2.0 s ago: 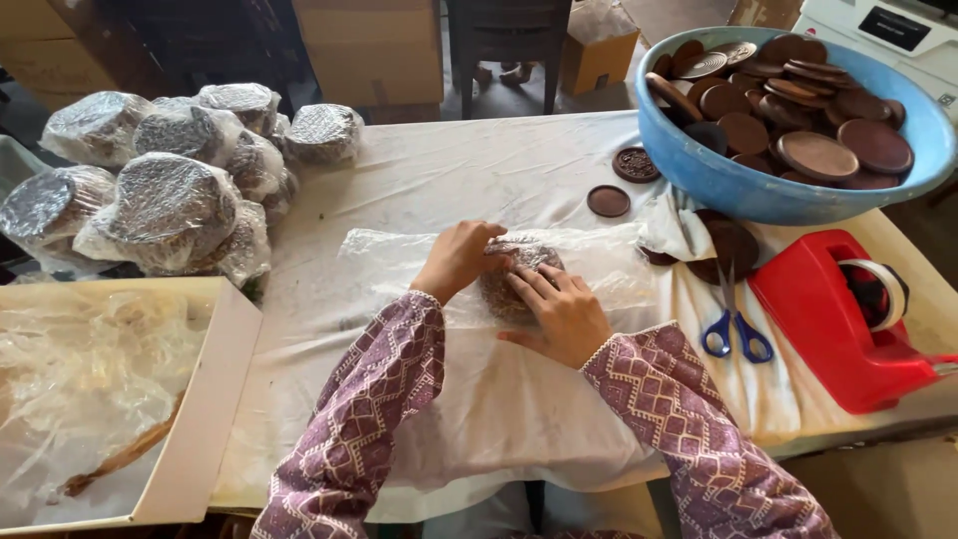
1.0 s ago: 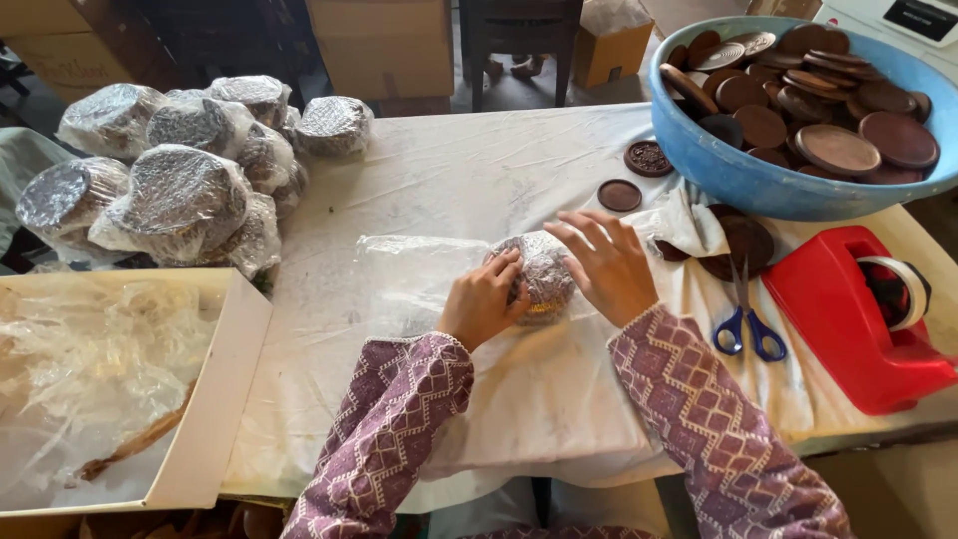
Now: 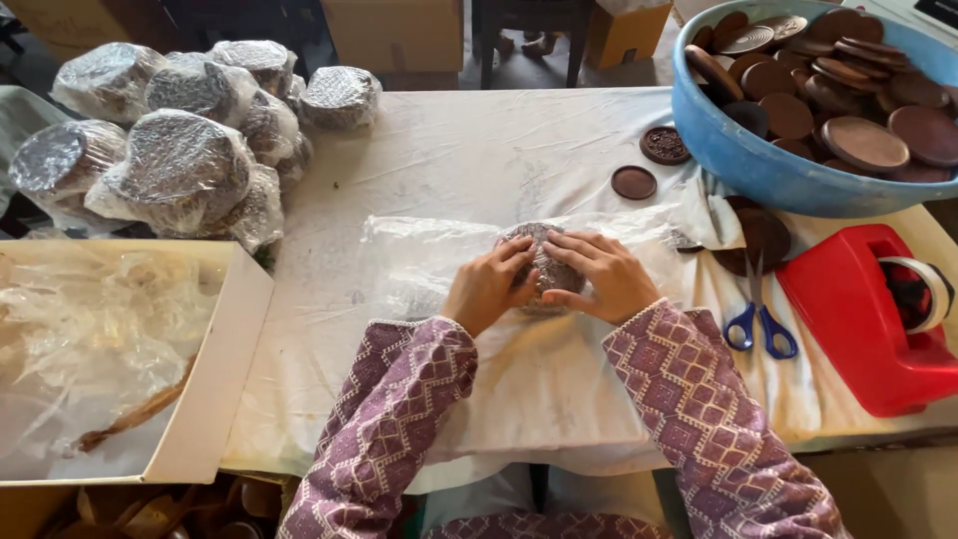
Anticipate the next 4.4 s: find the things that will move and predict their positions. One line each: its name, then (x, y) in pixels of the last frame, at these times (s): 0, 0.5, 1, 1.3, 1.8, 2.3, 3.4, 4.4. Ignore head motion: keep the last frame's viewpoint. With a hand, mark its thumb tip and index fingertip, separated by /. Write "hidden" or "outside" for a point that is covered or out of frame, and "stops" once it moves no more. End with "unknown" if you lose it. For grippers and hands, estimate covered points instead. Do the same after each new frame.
left hand: (531, 272)/(528, 250) (355, 283)/(337, 264) (354, 300)/(343, 272) (447, 268)/(432, 216) (322, 244)/(332, 231) (561, 284)/(542, 225) (553, 276)/(542, 228) (562, 318)/(540, 230)
right hand: (548, 296)/(547, 243) (540, 296)/(544, 246) (537, 299)/(540, 251) (537, 295)/(540, 247) (538, 298)/(541, 252) (546, 295)/(549, 249) (679, 264)/(692, 237) (565, 313)/(547, 262)

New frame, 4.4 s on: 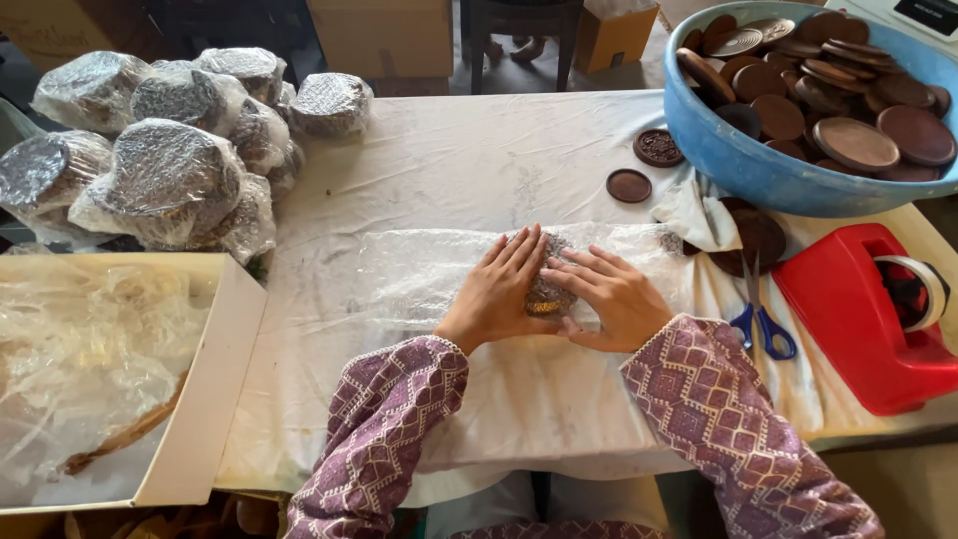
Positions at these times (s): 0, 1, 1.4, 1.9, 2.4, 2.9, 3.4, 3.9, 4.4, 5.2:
right hand: (568, 318)/(548, 267) (680, 282)/(694, 251) (924, 337)/outside (954, 335)/outside (947, 327)/(927, 341) outside/(948, 334) outside outside outside outside

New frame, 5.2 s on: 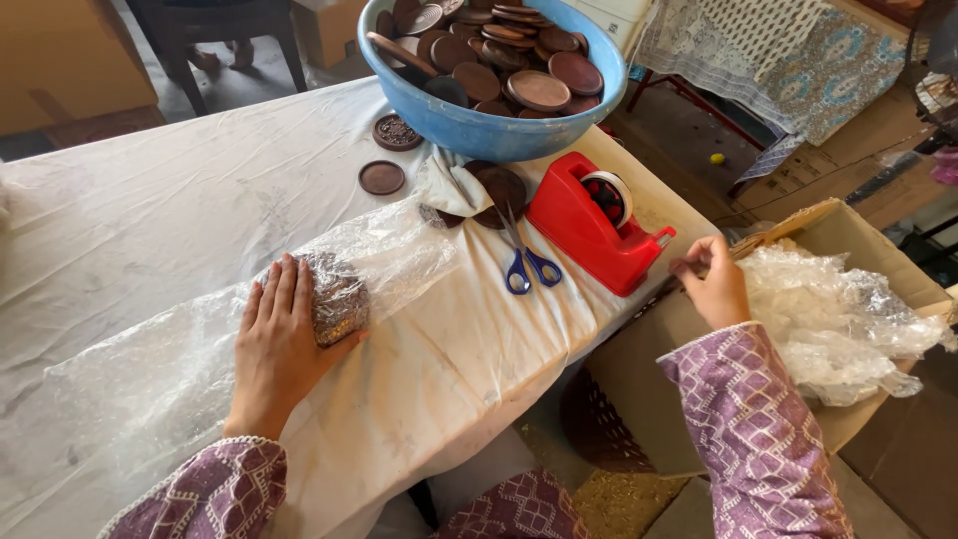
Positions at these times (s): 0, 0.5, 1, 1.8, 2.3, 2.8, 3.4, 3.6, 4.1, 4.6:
piece of clear tape: (684, 265) (575, 248) (341, 260) (338, 279) hidden hidden hidden hidden hidden hidden
left hand: (365, 329)/(298, 261) (365, 329)/(292, 261) (373, 343)/(273, 258) (375, 341)/(282, 254) (371, 340)/(284, 253) (370, 333)/(292, 254) (326, 302)/(308, 276) (352, 318)/(308, 268) (350, 321)/(314, 283) (345, 311)/(314, 272)
right hand: (674, 261)/(694, 256) (567, 250)/(588, 232) (324, 269)/(348, 248) (331, 293)/(363, 275) (356, 333)/(340, 287) (400, 309)/(382, 267) (372, 315)/(364, 304) (372, 306)/(366, 299) (384, 306)/(366, 268) (711, 213)/(714, 207)

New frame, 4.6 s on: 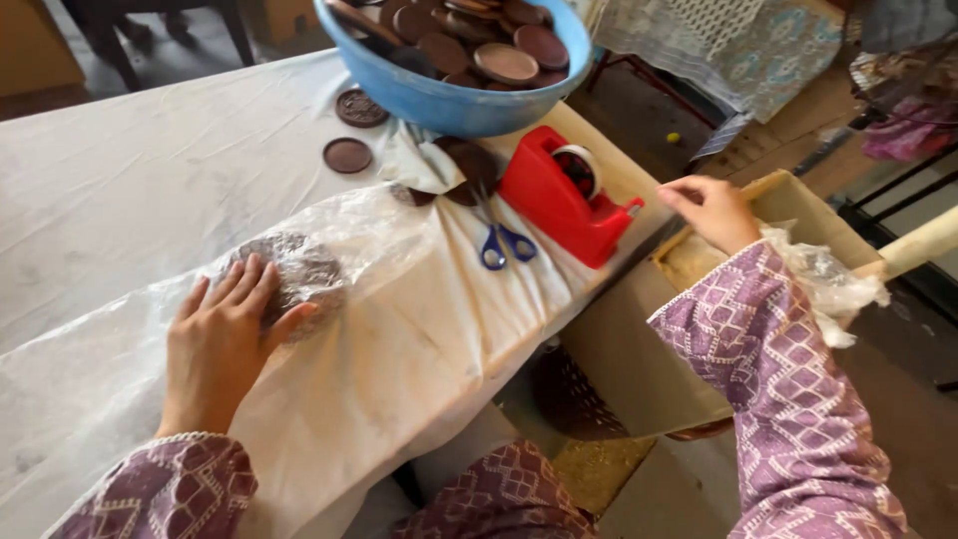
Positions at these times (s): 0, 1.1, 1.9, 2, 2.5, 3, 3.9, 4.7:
round wooden coaster set in bubble wrap: (287, 284) (287, 290) (290, 289) (293, 285) (259, 306) (246, 318) stops
piece of clear tape: hidden hidden (647, 221) (658, 230) (414, 251) (259, 277) (263, 275) (249, 275)
left hand: (307, 306)/(270, 269) (307, 309)/(267, 273) (309, 307)/(270, 270) (310, 304)/(272, 268) (271, 314)/(170, 245) (227, 306)/(117, 253) (234, 302)/(155, 243) (203, 292)/(139, 249)
right hand: (664, 191)/(666, 185) (626, 190)/(621, 199) (646, 233)/(648, 220) (654, 232)/(665, 215) (415, 259)/(420, 231) (244, 290)/(262, 259) (252, 292)/(273, 265) (233, 284)/(259, 259)

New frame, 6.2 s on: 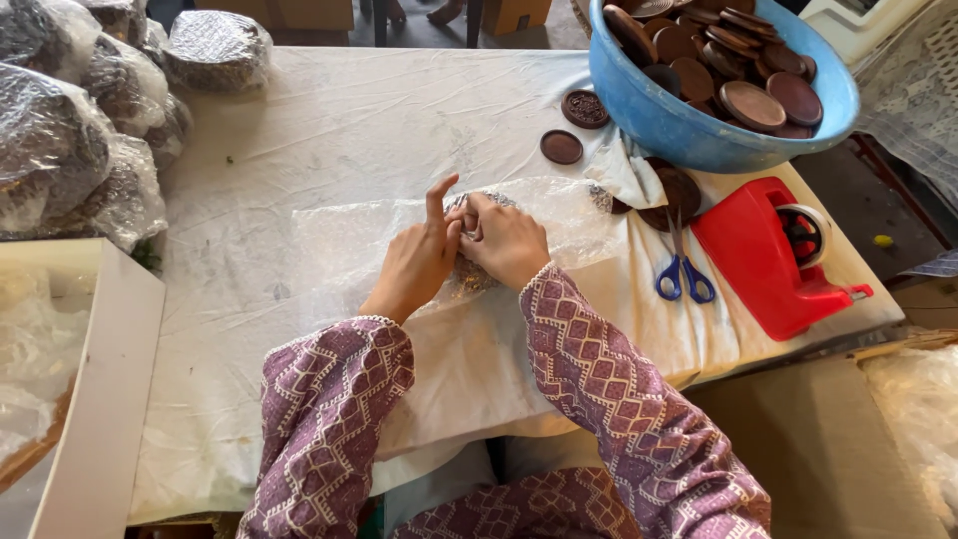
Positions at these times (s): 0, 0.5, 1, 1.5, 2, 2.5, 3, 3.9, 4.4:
round wooden coaster set in bubble wrap: (479, 243) (478, 242) (486, 237) (489, 237) (491, 241) (495, 242) (505, 231) stops
left hand: (457, 224)/(444, 172) (457, 232)/(459, 179) (458, 234)/(454, 176) (455, 235)/(452, 174) (454, 239)/(468, 188) (483, 237)/(480, 208) (500, 249)/(483, 208) (470, 207)/(467, 169) (464, 197)/(465, 168)
right hand: (462, 238)/(477, 227) (469, 244)/(492, 236) (470, 280)/(470, 243) (477, 317)/(483, 242) (517, 291)/(527, 221) (737, 239)/(756, 215) (836, 270)/(839, 271) (821, 274)/(814, 285) (857, 274)/(847, 271)

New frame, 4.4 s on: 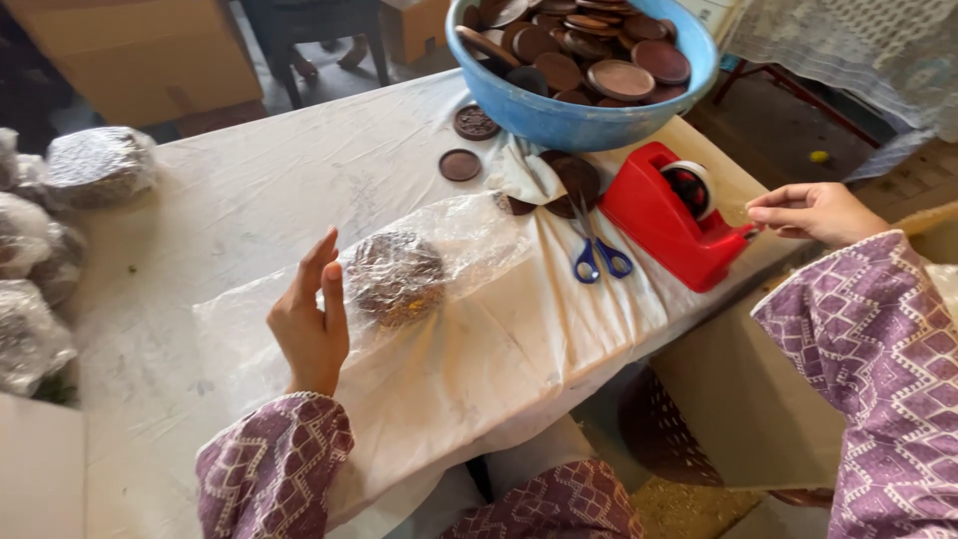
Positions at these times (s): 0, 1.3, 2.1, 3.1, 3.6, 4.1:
round wooden coaster set in bubble wrap: (395, 277) (395, 277) (372, 285) (371, 287) (374, 285) (379, 286)
piece of clear tape: hidden (824, 233) (418, 238) (410, 251) (414, 253) (431, 260)
left hand: (333, 261)/(329, 232) (375, 266)/(353, 235) (410, 300)/(373, 252) (412, 298)/(373, 249) (417, 302)/(389, 255) (416, 301)/(390, 254)
right hand: (760, 212)/(753, 212) (818, 225)/(834, 220) (406, 247)/(422, 232) (400, 260)/(424, 249) (405, 261)/(435, 248) (428, 264)/(452, 259)

